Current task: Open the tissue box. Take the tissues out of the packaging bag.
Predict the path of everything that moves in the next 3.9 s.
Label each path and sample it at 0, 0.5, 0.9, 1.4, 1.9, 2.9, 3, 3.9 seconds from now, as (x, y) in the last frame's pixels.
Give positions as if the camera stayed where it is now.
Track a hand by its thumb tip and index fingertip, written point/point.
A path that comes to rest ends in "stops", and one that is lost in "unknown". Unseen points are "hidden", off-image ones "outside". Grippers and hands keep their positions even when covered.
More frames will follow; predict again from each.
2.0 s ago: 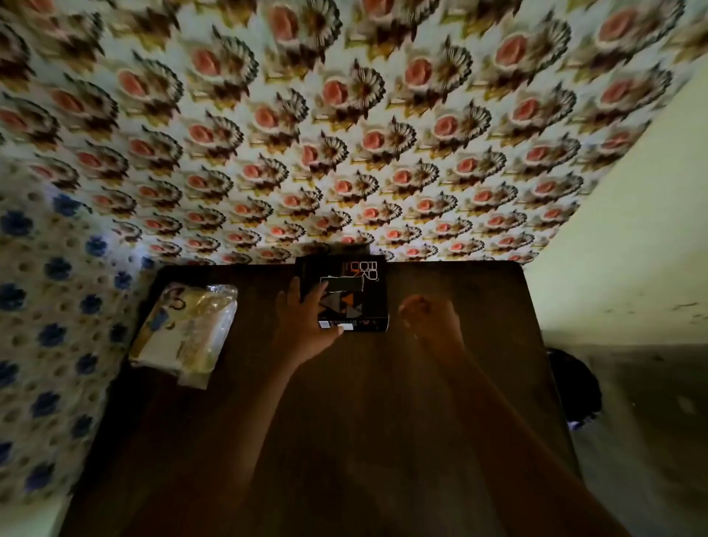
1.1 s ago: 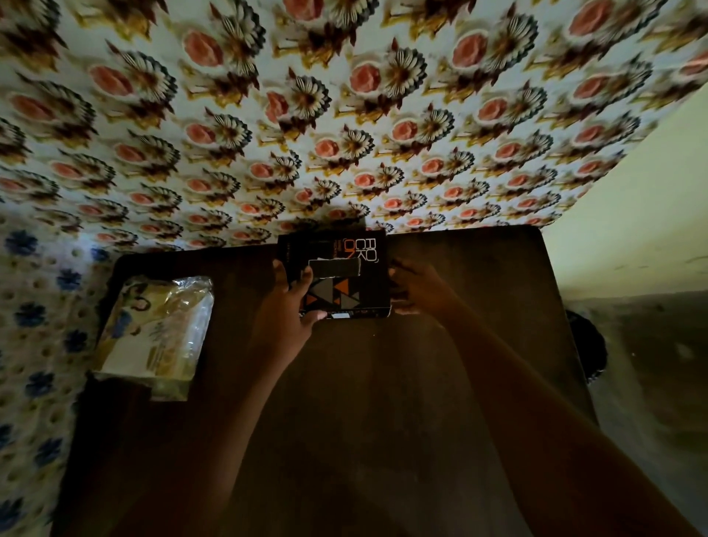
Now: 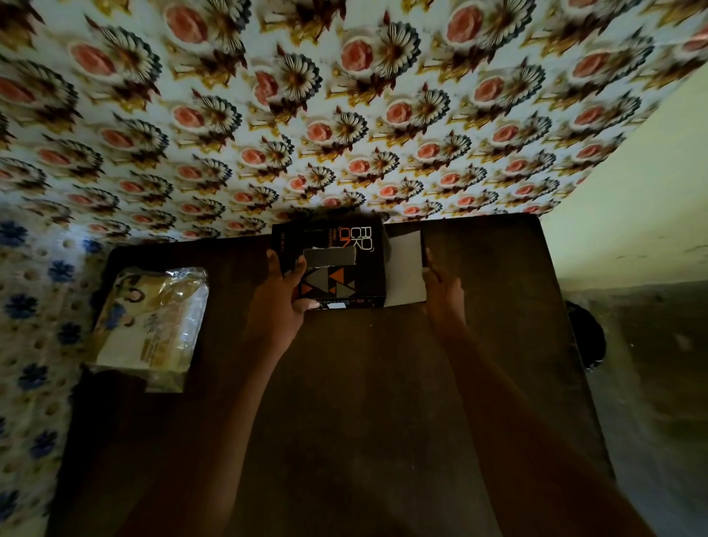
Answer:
stack of white tissues with orange border: (146, 329) (146, 329) (146, 329) (146, 329) (146, 329) (155, 333) (161, 338) (169, 345)
clear and yellow plastic packaging bag: (150, 324) (150, 324) (150, 324) (150, 324) (150, 324) (148, 328) (153, 331) (162, 339)
left hand: (312, 297)/(302, 253) (314, 299)/(310, 256) (314, 298)/(310, 255) (318, 297)/(311, 255) (294, 291)/(286, 272) (123, 353)/(117, 321) (127, 357)/(125, 330) (149, 362)/(147, 331)
right hand: (426, 269)/(428, 257) (415, 295)/(388, 272) (389, 293)/(388, 236) (389, 286)/(395, 247) (369, 280)/(371, 261) (147, 326)/(143, 299) (154, 335)/(154, 304) (165, 345)/(155, 342)

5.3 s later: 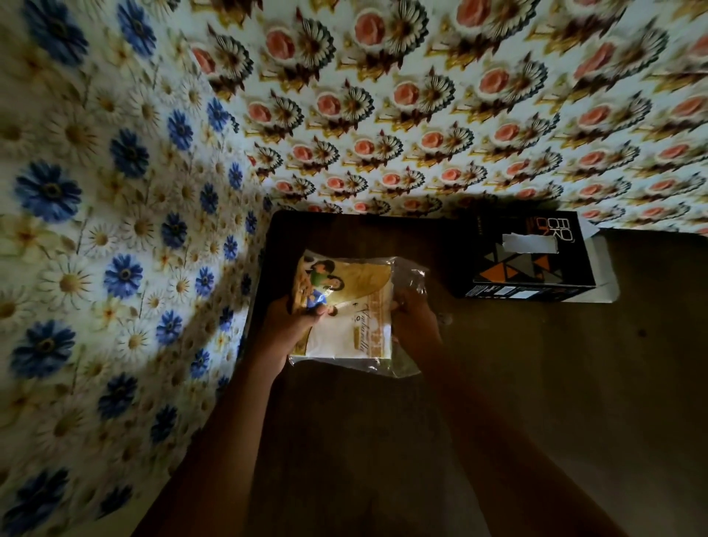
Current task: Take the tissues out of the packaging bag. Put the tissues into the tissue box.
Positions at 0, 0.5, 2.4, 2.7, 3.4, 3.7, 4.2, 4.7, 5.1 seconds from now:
stack of white tissues with orange border: (347, 317) (341, 321) (358, 332) (370, 337) (427, 354) (471, 370) (518, 415) (474, 431) (475, 439)
clear and yellow plastic packaging bag: (354, 313) (347, 317) (366, 326) (339, 327) (327, 330) stops
left hand: (327, 308)/(316, 299) (320, 319)/(312, 311) (322, 309)/(325, 305) (277, 305)/(287, 316) (327, 351)/(318, 320) (324, 331)/(315, 308) (488, 408)/(466, 391) (453, 430)/(414, 414) (451, 425)/(403, 396)
right hand: (398, 311)/(385, 303) (400, 313)/(409, 304) unknown

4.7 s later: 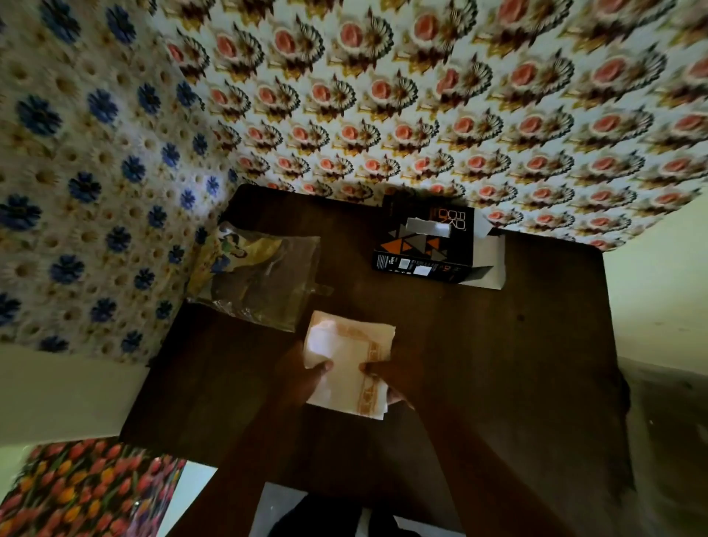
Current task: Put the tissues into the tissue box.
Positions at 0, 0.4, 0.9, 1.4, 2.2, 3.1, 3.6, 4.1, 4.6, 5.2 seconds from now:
black cardboard tissue box: (426, 238) (426, 238) (427, 237) (432, 240) (444, 247) (444, 248) (452, 250) (447, 245) (446, 238) (443, 257)
left hand: (335, 362)/(312, 351) (333, 358)/(304, 334) (400, 263)/(394, 224) (415, 254)/(393, 235) (418, 207)/(404, 202) (459, 265)/(410, 210) (426, 295)/(425, 204) (401, 260)/(422, 217) (434, 263)/(403, 219) (417, 280)/(405, 235)
right hand: (358, 370)/(367, 362) (366, 359)/(378, 354) (447, 267)/(488, 263) (468, 255)/(476, 257) (462, 274)/(490, 255) (481, 263)/(519, 244) (519, 252)/(581, 226) (464, 283)/(499, 210) (453, 270)/(500, 217) (454, 290)/(487, 239)

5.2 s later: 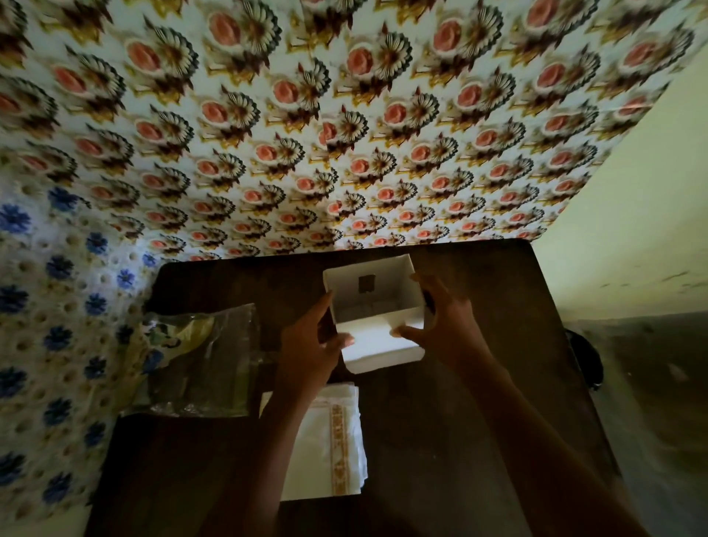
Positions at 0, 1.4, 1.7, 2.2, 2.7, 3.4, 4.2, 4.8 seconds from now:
black cardboard tissue box: (374, 301) (374, 318) stops
stack of white tissues with orange border: (321, 442) (312, 442) (312, 440) (319, 441) (319, 446) (227, 421) (378, 247) (366, 252)
left hand: (352, 333)/(330, 290) (298, 441)/(261, 420) (306, 449)/(271, 437) (314, 457)/(287, 434) (310, 462)/(293, 440) (212, 445)/(187, 373) (352, 292)/(334, 246) (358, 298)/(331, 273)
right hand: (392, 334)/(410, 273) (425, 411)/(417, 405) (351, 428)/(353, 425) (333, 444)/(351, 418) (333, 451)/(351, 419) (257, 439)/(265, 402) (391, 290)/(400, 238) (404, 304)/(395, 260)

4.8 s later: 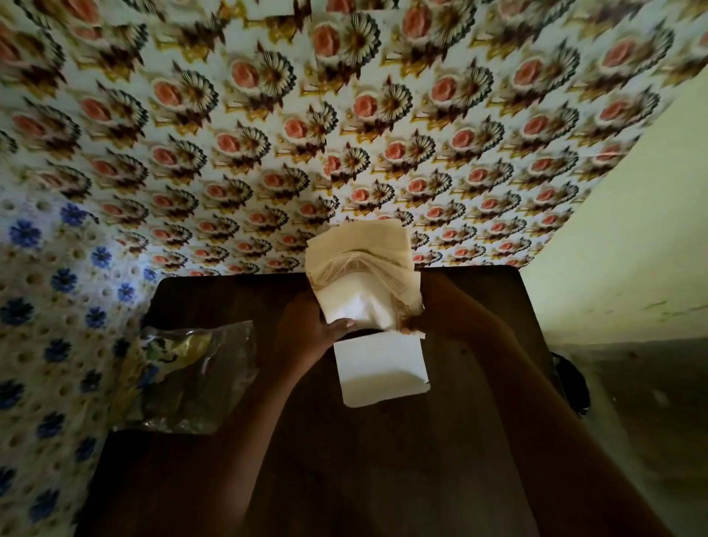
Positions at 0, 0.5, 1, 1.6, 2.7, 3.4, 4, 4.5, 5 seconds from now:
black cardboard tissue box: (378, 343) (379, 345) (378, 342) (376, 342) (376, 343) (376, 342) (377, 342) (381, 341) (378, 327)
stack of white tissues with orange border: (365, 277) (364, 281) (361, 282) (362, 283) (372, 310) (375, 318) (375, 318) (375, 318) hidden
left hand: (356, 321)/(331, 295) (356, 329)/(329, 297) (357, 326)/(333, 291) (348, 324)/(335, 292) (358, 325)/(349, 289) (340, 319)/(315, 297) (349, 336)/(352, 317) (346, 369)/(351, 325) (352, 325)/(334, 278)
right hand: (399, 328)/(392, 286) (392, 317)/(392, 282) (387, 304)/(392, 281) (389, 314)/(393, 289) (393, 335)/(386, 287) (404, 321)/(414, 290) (397, 338)/(400, 303) (422, 361)/(408, 305) (404, 323)/(423, 267)

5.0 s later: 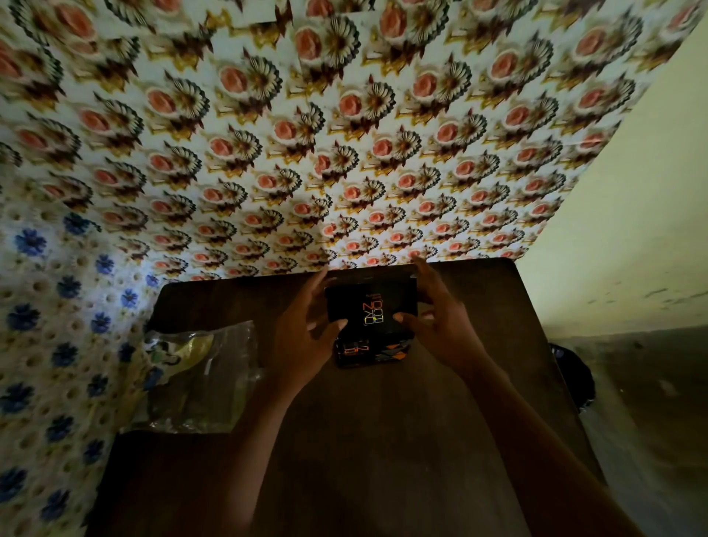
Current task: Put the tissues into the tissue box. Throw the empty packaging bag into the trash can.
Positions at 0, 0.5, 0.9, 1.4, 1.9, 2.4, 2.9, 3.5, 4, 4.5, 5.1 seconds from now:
black cardboard tissue box: (372, 317) (373, 323) (372, 323) (378, 330) (383, 337) (387, 339) (349, 305) (341, 289) stops
stack of white tissues with orange border: hidden hidden hidden hidden (369, 315) (384, 328) (350, 296) (342, 278) stops
left hand: (347, 316)/(328, 272) (349, 305)/(341, 290) (347, 302)/(340, 285) (355, 319)/(346, 308) (380, 369)/(362, 347) (370, 365)/(329, 331) (337, 332)/(309, 321) (328, 308)/(296, 303) (267, 354)/(254, 352) (187, 421)/(146, 448) (160, 439)/(156, 425)
right hand: (398, 313)/(413, 257) (396, 299)/(405, 282) (395, 295)/(402, 275) (409, 305)/(420, 311) (407, 313)/(416, 310) (424, 337)/(434, 323) (389, 296)/(388, 290) (379, 283)/(387, 269) (335, 326)/(331, 315) (223, 361)/(222, 353) (230, 355)/(224, 353)

